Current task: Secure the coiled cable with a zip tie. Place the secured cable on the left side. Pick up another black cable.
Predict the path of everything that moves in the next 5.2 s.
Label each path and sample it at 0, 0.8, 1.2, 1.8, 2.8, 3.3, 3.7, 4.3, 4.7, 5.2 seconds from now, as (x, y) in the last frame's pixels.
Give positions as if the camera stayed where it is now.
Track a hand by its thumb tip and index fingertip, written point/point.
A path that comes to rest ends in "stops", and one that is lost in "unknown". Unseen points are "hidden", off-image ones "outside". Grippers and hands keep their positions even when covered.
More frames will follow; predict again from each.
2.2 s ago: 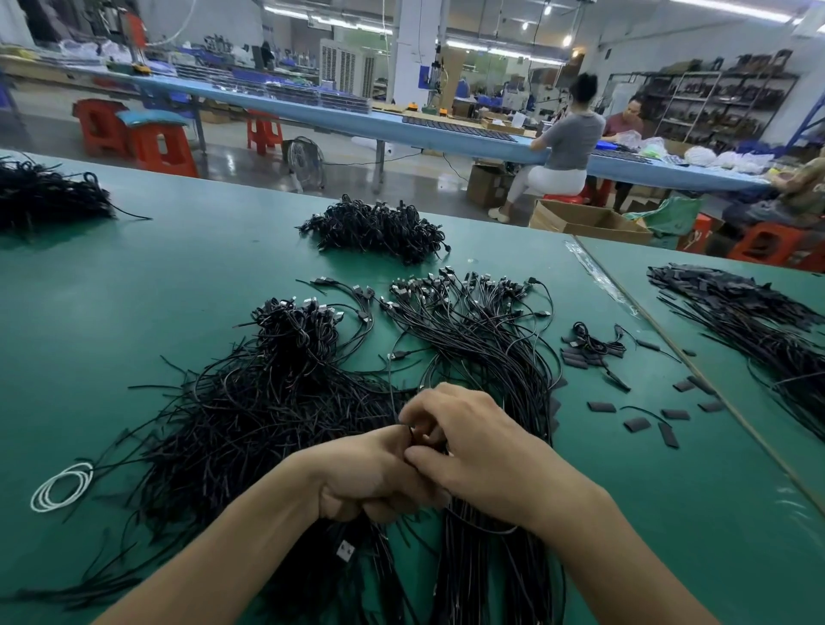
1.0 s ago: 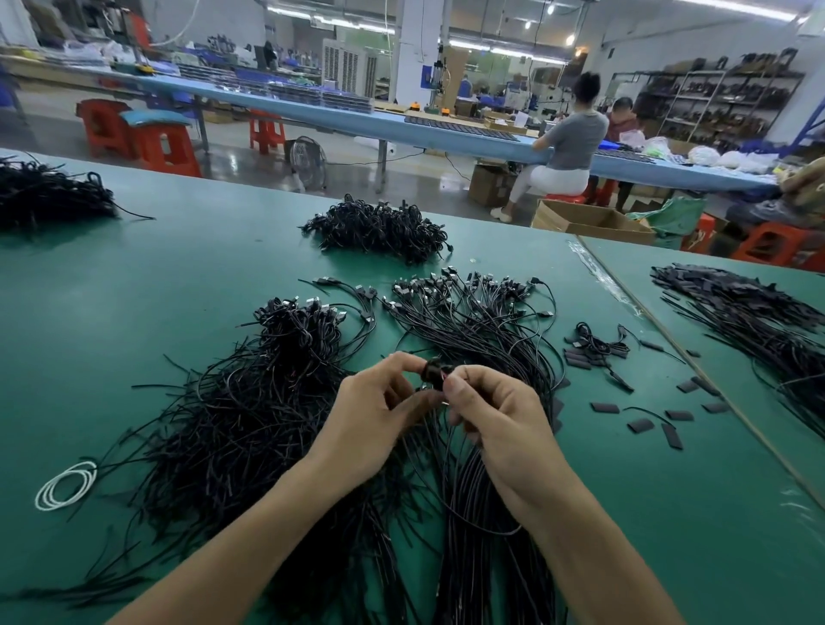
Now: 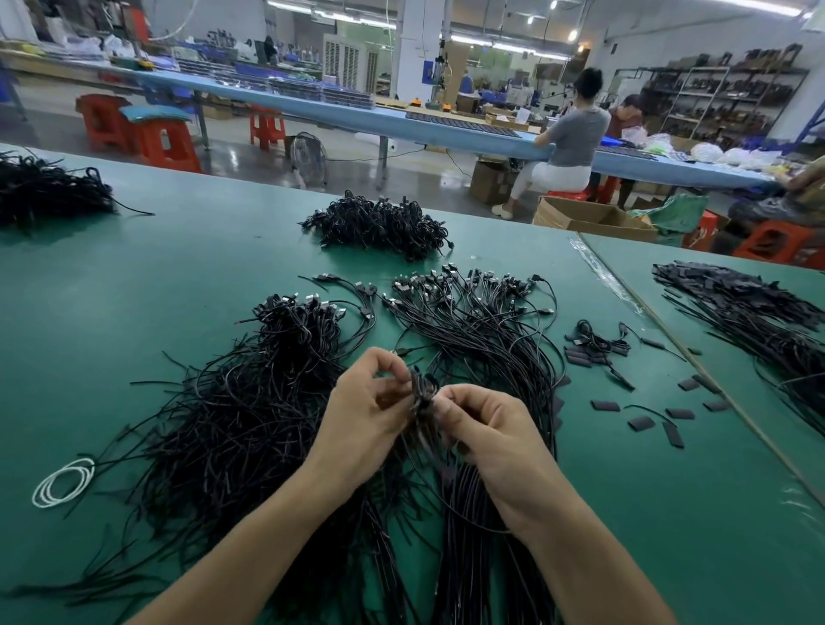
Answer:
black USB cable: hidden hidden hidden hidden (441, 374) (480, 381) (428, 408) (439, 402) (425, 388) (403, 432)
left hand: (418, 397)/(409, 380) (451, 420)/(424, 401) (430, 393)/(426, 373) (329, 315)/(320, 282) (423, 350)/(400, 363) (463, 391)/(425, 431) (423, 311)/(452, 340) (455, 358)/(425, 428) (445, 358)/(464, 376) (453, 342)/(453, 394)
right hand: (427, 403)/(424, 414) (441, 394)/(439, 407) (418, 410)/(412, 419) (427, 453)/(421, 464) (484, 388)/(481, 370) (512, 376)/(504, 388) (436, 422)/(442, 465) (473, 373)/(463, 402) (437, 422)/(450, 455) (456, 380)/(442, 410)

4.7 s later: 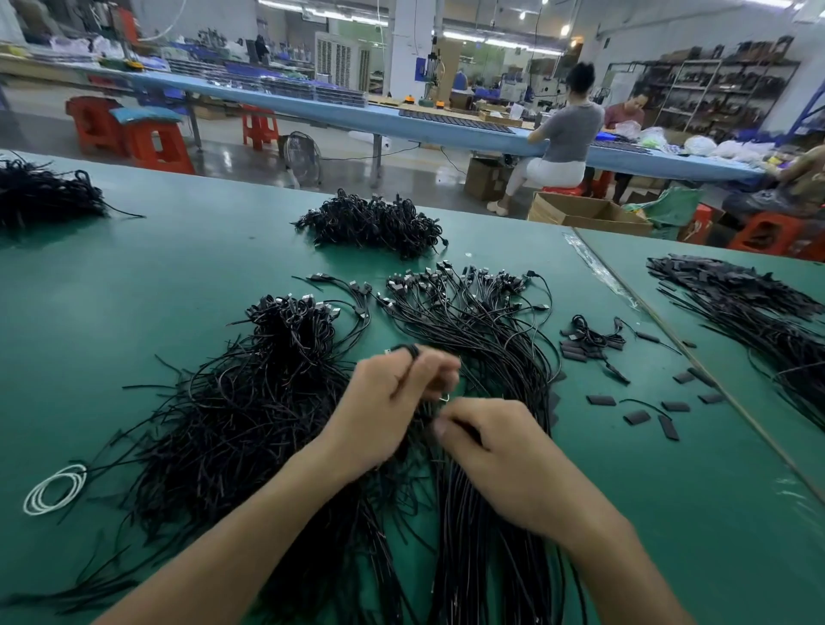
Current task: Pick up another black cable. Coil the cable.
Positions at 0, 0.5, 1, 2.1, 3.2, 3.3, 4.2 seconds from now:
black USB cable: (418, 387) (395, 431) (434, 434) (406, 437) (360, 380) (368, 375) (410, 404)
left hand: (437, 356)/(457, 373) (444, 340)/(443, 392) (450, 382)/(449, 426) (431, 370)/(470, 413) (354, 338)/(373, 387) (365, 334)/(383, 384) (402, 354)/(450, 365)
right hand: (431, 420)/(444, 452) (448, 377)/(435, 408) (442, 421)/(443, 445) (420, 388)/(428, 396) (423, 464)/(424, 451) (438, 442)/(434, 427) (424, 407)/(431, 379)

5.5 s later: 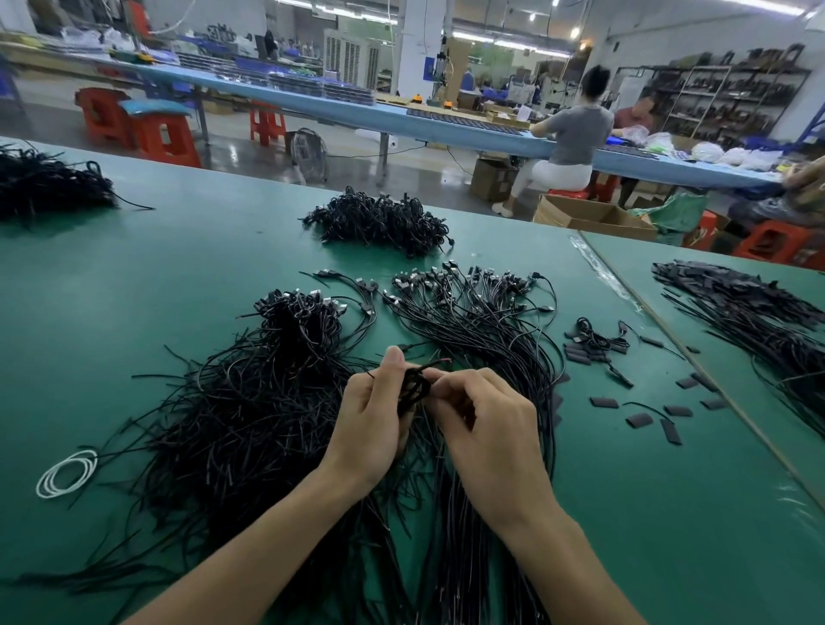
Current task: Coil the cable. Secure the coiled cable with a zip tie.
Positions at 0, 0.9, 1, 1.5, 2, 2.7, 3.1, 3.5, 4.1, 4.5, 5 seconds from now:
black USB cable: (411, 390) (386, 479) (384, 480) (415, 470) (421, 468) (452, 385) (440, 393) (431, 436) (439, 403) (432, 432) (433, 406)
thin black twist tie: (429, 366) (424, 410) (424, 415) (421, 439) (435, 421) (454, 397) (445, 401) (442, 404) (438, 409) (435, 414) (432, 420)
left hand: (394, 344)/(447, 377) (429, 410)/(413, 440) (427, 426)/(403, 448) (442, 517)/(426, 489) (443, 504)/(436, 489) (457, 400)/(448, 371) (417, 386)/(440, 364) (450, 403)/(437, 380) (427, 411)/(434, 383) (433, 378)/(436, 372) (443, 417)/(431, 394)
right hand: (431, 396)/(424, 393) (424, 444)/(410, 440) (420, 444)/(409, 441) (409, 445)/(408, 422) (415, 438)/(420, 442) (455, 385)/(448, 398) (441, 398)/(434, 415) (435, 399)/(428, 421) (441, 403)/(434, 419) (433, 404)/(428, 424) (441, 402)/(434, 418)

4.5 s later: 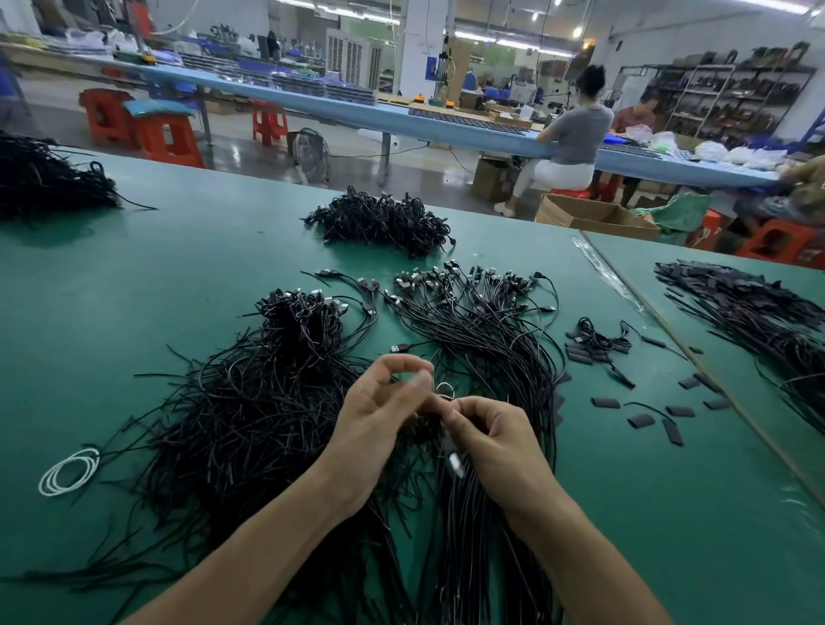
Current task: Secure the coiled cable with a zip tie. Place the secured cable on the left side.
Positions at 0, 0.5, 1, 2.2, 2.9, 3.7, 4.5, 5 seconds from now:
black USB cable: (432, 432) (434, 406) (421, 409) hidden hidden hidden hidden hidden
black USB cable: hidden hidden hidden hidden (437, 351) (436, 351) (457, 377) (393, 385)
left hand: (433, 378)/(437, 372) (443, 417)/(432, 394) (433, 427)/(429, 378) (335, 343)/(340, 305) (385, 306)/(375, 338) (416, 343)/(386, 361) (458, 386)/(416, 431) (390, 311)/(420, 334)
right hand: (433, 405)/(428, 424) (441, 402)/(434, 418) (419, 424)/(413, 447) (466, 390)/(466, 395) (515, 374)/(519, 396) (492, 354)/(478, 365) (483, 359)/(471, 371) (424, 418)/(426, 446)

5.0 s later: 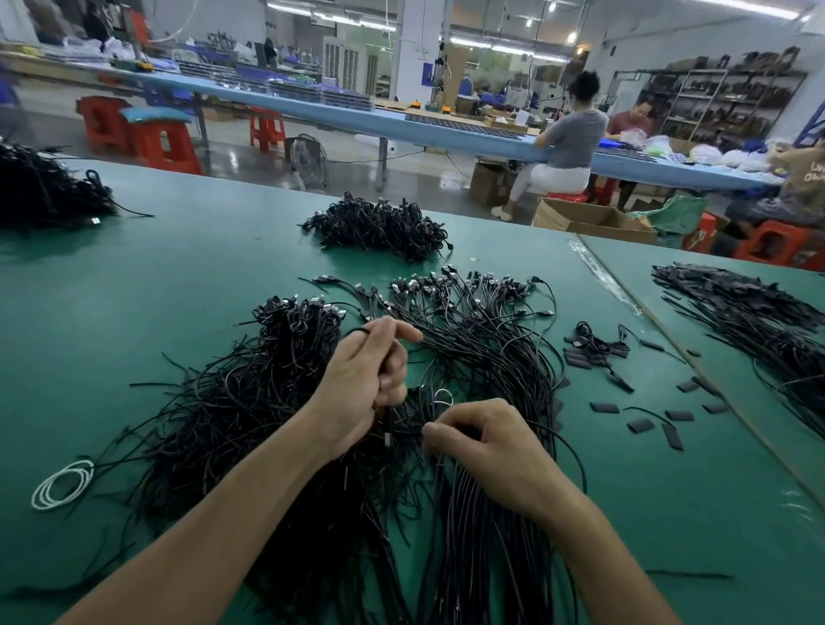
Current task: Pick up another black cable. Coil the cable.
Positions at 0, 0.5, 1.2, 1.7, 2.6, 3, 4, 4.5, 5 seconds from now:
black USB cable: (391, 393) (388, 391) (420, 442) (405, 399) (422, 450) (393, 460) (411, 464) (330, 376) (346, 386)
left hand: (388, 318)/(418, 342) (388, 336)/(417, 336) (461, 388)/(447, 466) (422, 373)/(446, 399) (446, 396)/(450, 458) (444, 406)/(398, 454) (432, 389)/(462, 471) (316, 324)/(330, 378) (336, 333)/(349, 384)
right hand: (422, 426)/(425, 455) (411, 453)/(417, 476) (448, 379)/(442, 410) (423, 406)/(421, 422) (424, 433)/(429, 450) (429, 433)/(441, 435) (416, 419)/(433, 425) (420, 441)/(421, 432) (427, 431)/(430, 441)

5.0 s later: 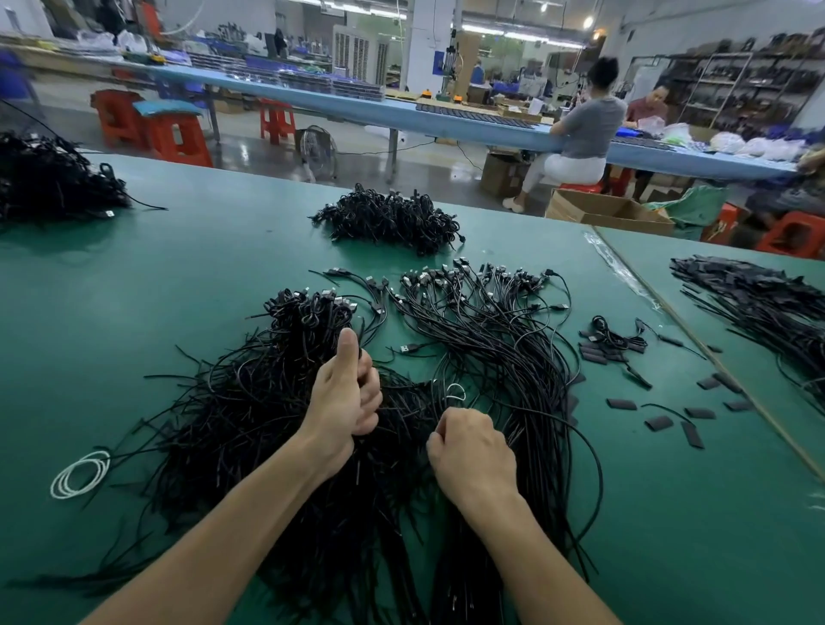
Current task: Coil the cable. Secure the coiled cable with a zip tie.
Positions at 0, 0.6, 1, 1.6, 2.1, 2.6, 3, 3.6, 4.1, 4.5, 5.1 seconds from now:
black USB cable: (358, 380) (422, 405) (413, 385) (412, 392) (407, 465) (417, 471) (423, 485) (438, 432) (448, 405) (449, 403) (466, 394)
thin black twist tie: hidden (398, 373) (427, 365) (428, 383) hidden hidden hidden (451, 415) (456, 400) (451, 413) (474, 402)
left hand: (348, 327)/(361, 378) (428, 378)/(435, 375) (393, 335)/(446, 367) (407, 350)/(456, 370) (431, 420)/(429, 452) (452, 524)/(446, 486) (440, 526)/(426, 495) (448, 444)/(478, 425) (453, 405)/(457, 400) (420, 373)/(445, 336) (477, 424)/(442, 405)
right hand: (440, 425)/(442, 436) (435, 397)/(423, 390) (429, 405)/(416, 402) (430, 403)/(418, 398) (424, 455)/(421, 449) (419, 452)/(413, 459) (427, 478)/(411, 475) (452, 414)/(463, 403) (453, 405)/(476, 402) (447, 416)/(478, 419) (473, 399)/(506, 401)

